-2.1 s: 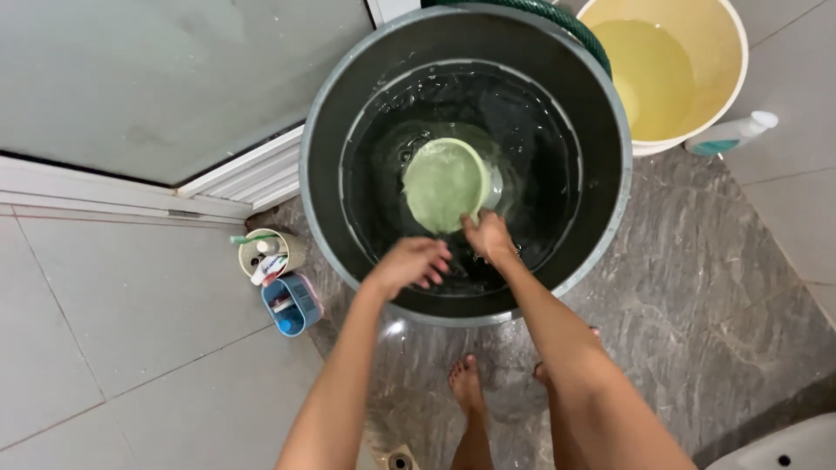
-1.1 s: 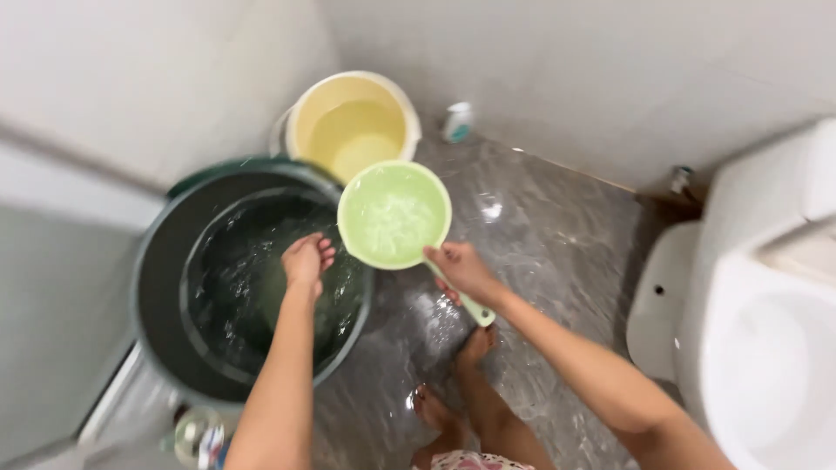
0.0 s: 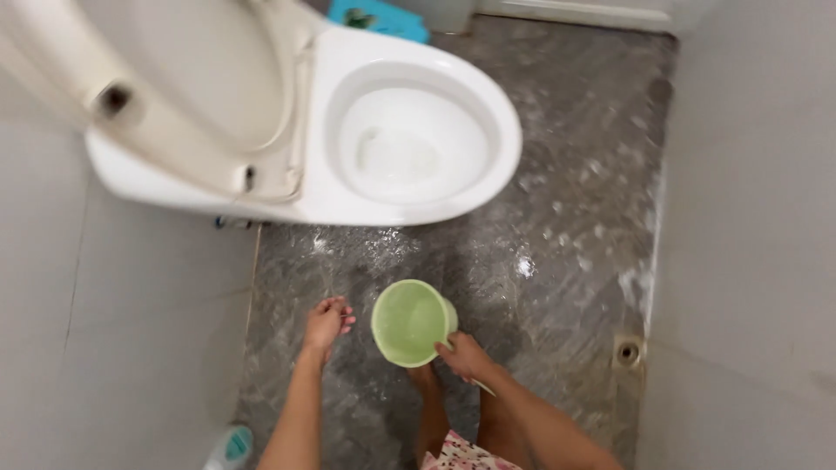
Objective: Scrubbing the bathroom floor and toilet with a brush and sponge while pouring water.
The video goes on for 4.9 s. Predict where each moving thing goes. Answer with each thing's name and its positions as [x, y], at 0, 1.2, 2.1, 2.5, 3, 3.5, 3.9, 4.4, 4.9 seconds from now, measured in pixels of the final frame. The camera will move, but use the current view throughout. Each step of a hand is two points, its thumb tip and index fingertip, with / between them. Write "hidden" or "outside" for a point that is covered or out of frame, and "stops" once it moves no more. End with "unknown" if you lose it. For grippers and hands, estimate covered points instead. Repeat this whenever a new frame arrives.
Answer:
light green plastic water dipper: [413, 324] [595, 132] [553, 24] [622, 19] [719, 46] [640, 36] [602, 64] [686, 216] outside
left hand: [339, 300]/[346, 301] [511, 109]/[516, 116] [488, 9]/[489, 21] [552, 1]/[552, 13] [604, 13]/[601, 25] [562, 29]/[560, 40] [528, 48]/[526, 60] [614, 123]/[612, 132] [624, 346]/[618, 348]
right hand: [435, 344]/[444, 354] [614, 167]/[612, 186] [566, 39]/[552, 40] [625, 55]/[610, 47] [702, 88]/[686, 73] [609, 86]/[628, 78] [594, 127]/[599, 113] [650, 279]/[660, 278] outside

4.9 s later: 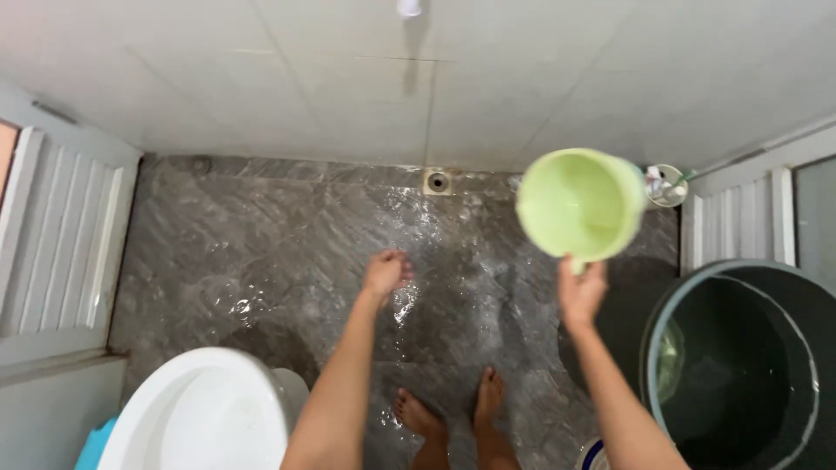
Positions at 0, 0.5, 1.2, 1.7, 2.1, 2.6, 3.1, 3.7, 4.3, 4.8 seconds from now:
light green plastic water dipper: [580, 205] [803, 310] [665, 323] [765, 325] [692, 228] [425, 304] outside [291, 319] [87, 339] outside
left hand: [403, 252]/[407, 253] [606, 238]/[605, 243] [621, 212]/[619, 216] [591, 231]/[587, 230] [523, 207]/[521, 208] [359, 307]/[362, 302] outside [282, 320]/[287, 321] [153, 344]/[150, 338] outside
right hand: [569, 255]/[583, 246] [745, 331]/[769, 349] [638, 345]/[659, 349] [750, 362]/[739, 375] [702, 281]/[695, 294] [473, 318]/[493, 332] [365, 459]/[388, 453] [322, 314]/[335, 304] [128, 331]/[147, 317] outside/[76, 453]

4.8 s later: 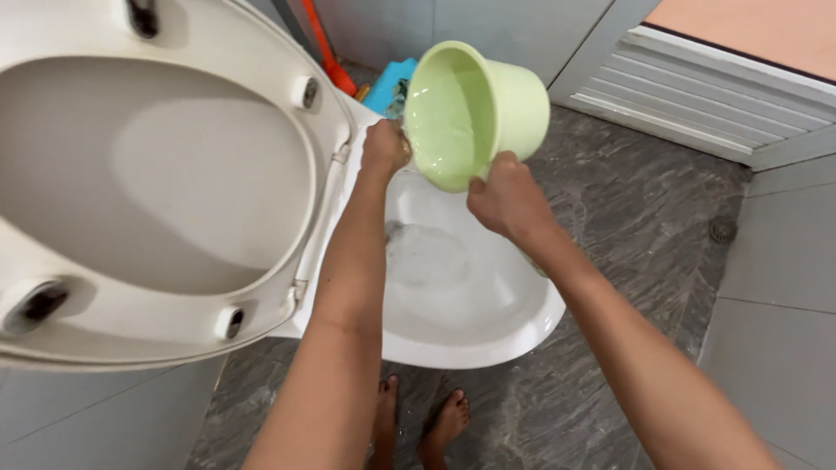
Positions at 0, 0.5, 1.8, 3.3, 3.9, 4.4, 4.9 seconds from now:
light green plastic water dipper: [470, 116] [420, 242] [649, 249] outside outside outside outside
left hand: [402, 138]/[407, 134] [372, 221]/[374, 228] [544, 237]/[549, 240] outside outside outside outside
right hand: [475, 180]/[500, 174] [453, 317]/[473, 322] [585, 334]/[609, 343] outside outside outside outside

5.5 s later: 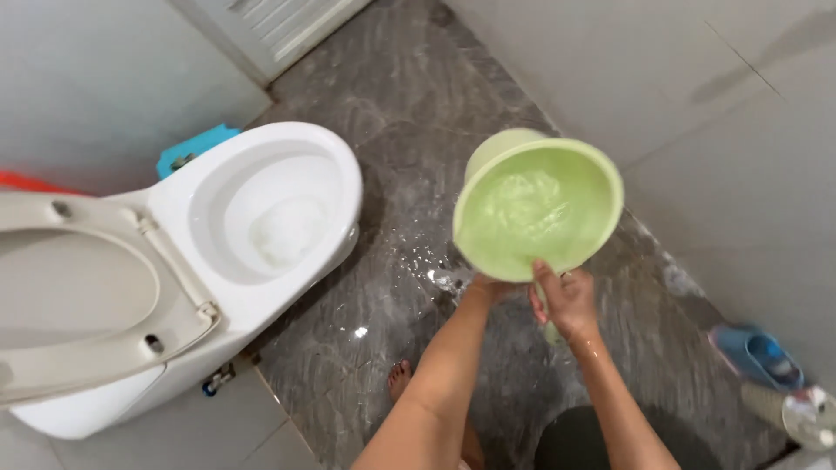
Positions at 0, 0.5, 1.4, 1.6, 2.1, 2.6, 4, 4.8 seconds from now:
light green plastic water dipper: [537, 208] [430, 264] [308, 249] [280, 255] [351, 208] [341, 107] [220, 233] [195, 95]
left hand: [533, 268]/[536, 265] [411, 281]/[410, 284] [310, 265]/[318, 256] [281, 270]/[285, 263] [309, 236]/[310, 237] [281, 227]/[284, 226] [278, 255]/[284, 256] [256, 203]/[260, 208]
right hand: [538, 263]/[533, 291] [461, 286]/[469, 282] [335, 279]/[355, 268] [307, 289]/[330, 279] [372, 233]/[390, 241] [355, 139]/[370, 150] [269, 277]/[283, 259] [265, 198]/[276, 179]

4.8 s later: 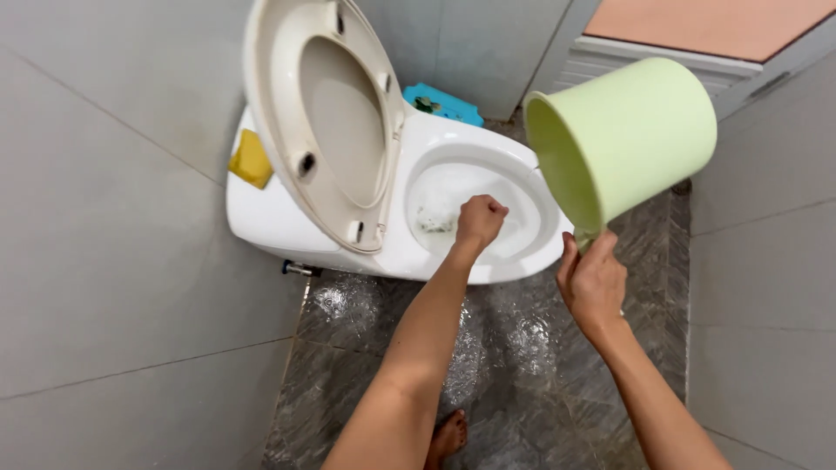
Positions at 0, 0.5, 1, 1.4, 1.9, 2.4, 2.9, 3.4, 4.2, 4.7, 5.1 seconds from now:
light green plastic water dipper: [618, 144] outside outside outside outside [541, 7] outside outside outside outside outside
yellow and green sponge: [251, 158] [251, 158] [251, 158] [274, 150] [281, 155] [328, 252] [576, 334] outside outside outside outside
left hand: [506, 209]/[500, 213] [410, 79]/[411, 67] [245, 87]/[234, 73] [290, 164]/[268, 135] [301, 178]/[285, 139] [340, 239]/[323, 230] [583, 331]/[584, 318] outside outside outside outside
right hand: [569, 239]/[592, 237] [480, 80]/[498, 73] [166, 36]/[193, 12] outside [280, 22]/[307, 7] [480, 72]/[495, 81] [749, 373]/[783, 388] outside outside outside outside

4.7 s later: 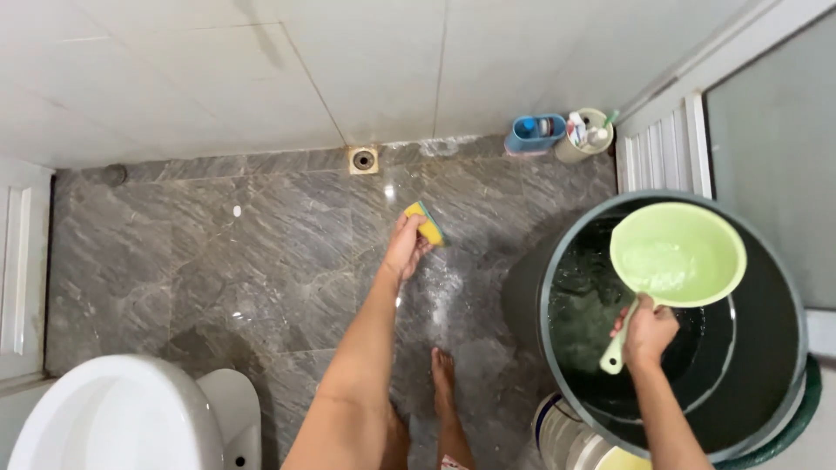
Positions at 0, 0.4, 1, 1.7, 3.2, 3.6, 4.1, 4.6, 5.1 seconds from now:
light green plastic water dipper: [677, 256] [508, 142] [282, 178] [142, 188] [158, 175] [107, 233] [57, 378] [19, 369] [7, 303]
yellow and green sponge: [425, 223] [371, 203] [296, 240] [216, 246] [229, 282] [215, 350] outside outside outside
left hand: [425, 217]/[424, 211] [362, 190]/[373, 193] [280, 209]/[290, 206] [230, 231]/[212, 225] [206, 261]/[217, 275] [221, 328]/[212, 344] outside outside outside
right hand: [641, 293]/[638, 303] [519, 215]/[523, 225] [322, 232]/[346, 224] [219, 242]/[236, 232] [235, 237]/[249, 224] [186, 272]/[201, 250] [141, 385]/[144, 360] [108, 376]/[112, 351] [91, 313]/[99, 292]

